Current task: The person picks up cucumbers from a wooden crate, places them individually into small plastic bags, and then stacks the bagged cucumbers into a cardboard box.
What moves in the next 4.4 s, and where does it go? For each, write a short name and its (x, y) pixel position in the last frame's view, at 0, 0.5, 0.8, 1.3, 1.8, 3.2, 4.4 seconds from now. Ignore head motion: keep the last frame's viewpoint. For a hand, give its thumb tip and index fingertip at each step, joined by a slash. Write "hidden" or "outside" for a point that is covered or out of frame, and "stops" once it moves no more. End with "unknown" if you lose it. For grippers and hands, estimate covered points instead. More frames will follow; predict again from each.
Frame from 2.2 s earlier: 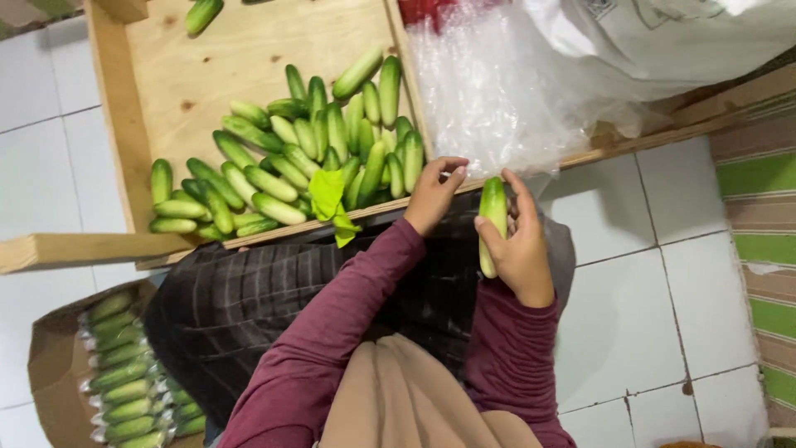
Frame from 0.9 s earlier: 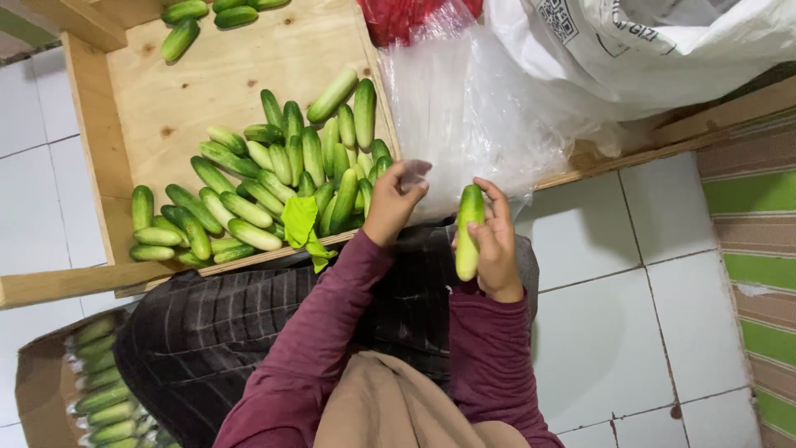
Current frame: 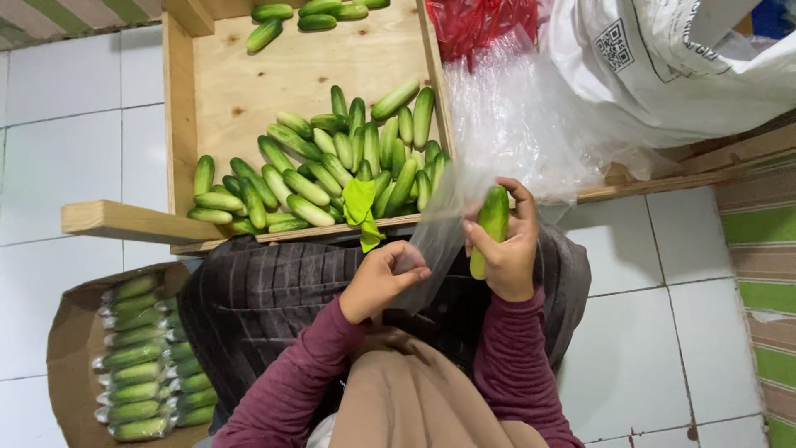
green cucumber: (490, 230) (427, 225) (466, 230) (455, 239) (457, 237) (352, 262) (329, 249)
small clear plastic bag: (438, 236) (371, 243) (388, 254) (405, 267) (408, 261) (369, 292) (318, 199)
left hand: (429, 271)/(426, 261) (376, 249)/(374, 248) (385, 270)/(375, 262) (394, 281)/(384, 269) (396, 278)/(391, 266) (373, 284)/(377, 253) (345, 236)/(335, 230)
right hand: (465, 221)/(501, 181) (442, 207)/(448, 164) (489, 234)/(537, 187) (474, 252)/(527, 205) (476, 248)/(528, 201) (359, 270)/(365, 266) (378, 269)/(376, 260)

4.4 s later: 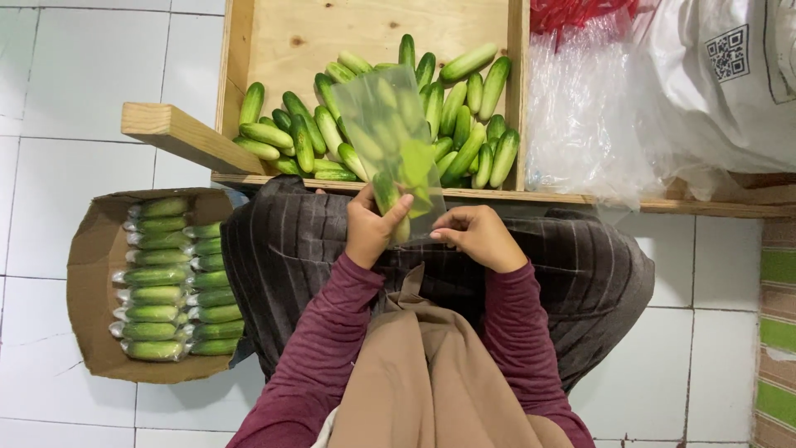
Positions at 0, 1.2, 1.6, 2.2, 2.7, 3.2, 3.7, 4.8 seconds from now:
green cucumber: (392, 207) (417, 207) (427, 215) (434, 223) (429, 216) (399, 197) (392, 184) (399, 184)
small clear plastic bag: (388, 152) (444, 176) (465, 188) (467, 198) (465, 186) (390, 137) (376, 131) (378, 131)
left hand: (413, 196)/(400, 188) (443, 216)/(430, 205) (448, 228)/(435, 215) (453, 236)/(439, 223) (451, 227)/(440, 214) (412, 170)/(406, 167) (396, 164)/(404, 168) (406, 170)/(392, 164)
right hand: (434, 236)/(432, 227) (470, 185)/(467, 179) (484, 181)/(482, 172) (511, 176)/(511, 167) (561, 161)/(555, 140) (441, 188)/(433, 178) (401, 211)/(402, 196) (396, 211)/(411, 179)

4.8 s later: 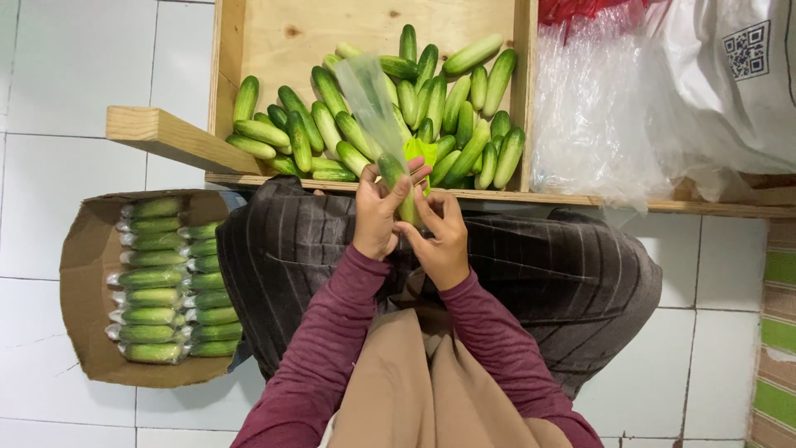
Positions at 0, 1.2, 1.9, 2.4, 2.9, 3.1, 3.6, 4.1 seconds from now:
green cucumber: (400, 190) (434, 218) (425, 230) (444, 254) (479, 231) (469, 225) (438, 195) (440, 202)
small clear plastic bag: (379, 134) (453, 199) (456, 217) (464, 225) (479, 227) (468, 222) (431, 185) (431, 191)
left hand: (408, 176)/(394, 168) (468, 227)/(453, 194) (441, 233)/(444, 226) (447, 233)/(453, 227) (454, 203)/(450, 191) (428, 202)/(423, 192) (429, 183)/(422, 179) (428, 186)/(421, 184)
right hand: (397, 218)/(414, 186) (448, 176)/(451, 173) (489, 197)/(489, 197) (504, 199)/(511, 183) (439, 191)/(432, 196) (438, 179)/(429, 190) (409, 207)/(406, 202) (429, 197)/(424, 199)

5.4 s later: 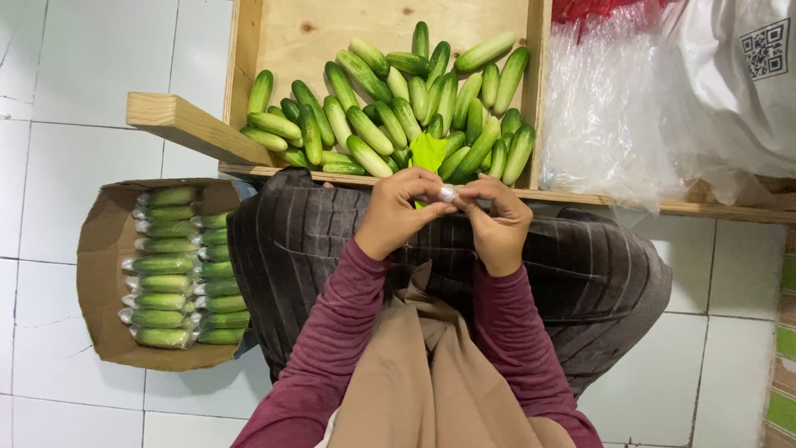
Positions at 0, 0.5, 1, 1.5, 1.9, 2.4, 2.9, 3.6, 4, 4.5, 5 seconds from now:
green cucumber: hidden hidden (458, 229) (451, 227) (450, 230) (458, 241) (470, 241) (425, 210) (289, 216) (196, 210) (228, 203)
small clear plastic bag: (449, 195) (449, 194) (455, 217) (450, 215) (454, 219) (461, 231) (472, 232) (421, 204) (281, 212) (191, 210) (224, 202)
left hand: (453, 206)/(448, 194) (454, 199)/(447, 193) (456, 210)/(454, 201) (442, 192)/(447, 187) (461, 193)/(464, 190) (468, 207)/(476, 200) (482, 211)/(478, 181) (406, 174)/(390, 151) (241, 206)/(238, 198) (256, 214)/(251, 207) (262, 230)/(250, 215)
right hand: (455, 194)/(463, 193) (458, 192)/(460, 183) (459, 201)/(460, 185) (449, 195)/(452, 189) (466, 193)/(464, 181) (470, 197)/(469, 202) (495, 176)/(492, 183) (431, 234)/(429, 191) (309, 241)/(308, 209) (216, 217)/(222, 204) (255, 194)/(260, 199)

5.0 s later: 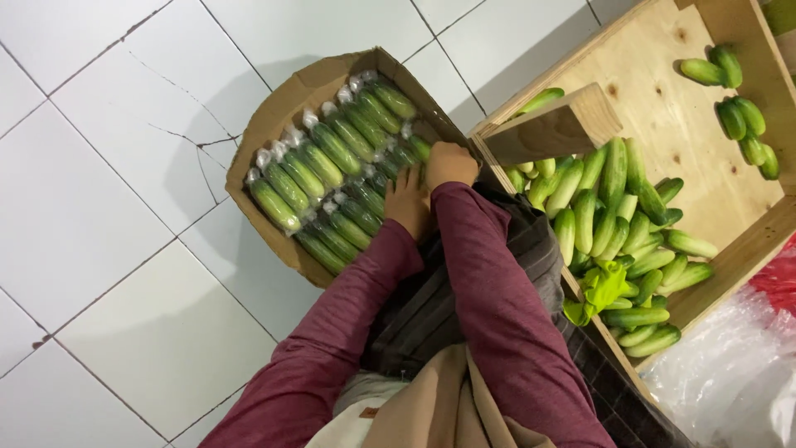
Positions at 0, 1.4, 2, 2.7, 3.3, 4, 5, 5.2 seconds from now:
lime green cloth: (602, 287) (602, 287) (613, 291) (589, 294) (571, 298) (581, 296) (617, 336) (622, 316)
green cucumber: (621, 229) (621, 229) (621, 229) (621, 229) (622, 226) (638, 235) (593, 282) (599, 273)
left hand: (429, 202)/(428, 178) (467, 211)/(461, 169) (622, 318)/(631, 291) (597, 300)/(595, 292) (649, 244)/(645, 244) (647, 258)/(659, 250) (600, 285)/(601, 280) (606, 280)/(610, 289)
right hand: (443, 164)/(443, 171) (463, 172)/(476, 155) (613, 318)/(621, 309) (596, 318)/(642, 310) (593, 316)/(603, 305) (601, 298)/(605, 305) (661, 354)/(659, 341) (643, 339)/(662, 321)

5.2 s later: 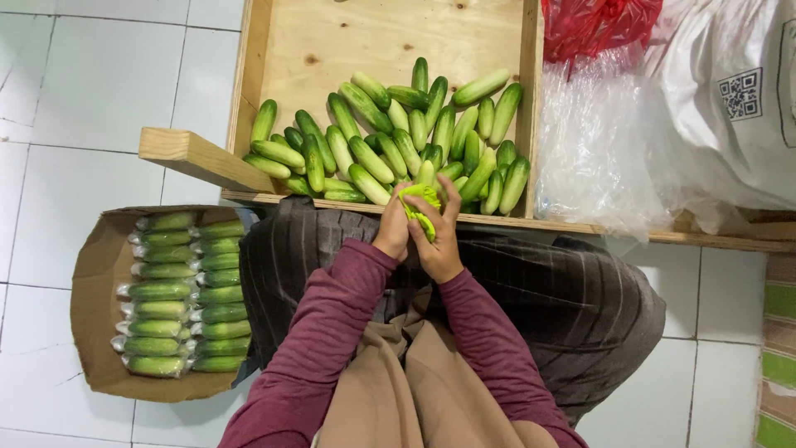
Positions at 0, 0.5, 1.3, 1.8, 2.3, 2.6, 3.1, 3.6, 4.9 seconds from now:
lime green cloth: (422, 207) (455, 193) (458, 193) (458, 198) (451, 205) (454, 204) (452, 205) (448, 207) (418, 218)
green cucumber: (423, 180) (434, 222) (434, 217) (436, 214) (432, 217) (433, 215) (433, 212) (431, 214) (410, 191)
left hand: (410, 187)/(424, 188) (435, 199)/(434, 199) (436, 196)/(441, 197) (437, 195)/(445, 188) (434, 196)/(441, 189) (432, 197)/(437, 193) (431, 195)/(435, 192) (431, 195)/(433, 195) (396, 181)/(416, 171)
right hand: (409, 219)/(407, 193) (448, 198)/(447, 175) (448, 201)/(460, 171) (454, 200)/(466, 171) (447, 199)/(456, 177) (446, 199)/(456, 180) (443, 201)/(456, 181) (442, 202)/(457, 178) (404, 224)/(403, 202)

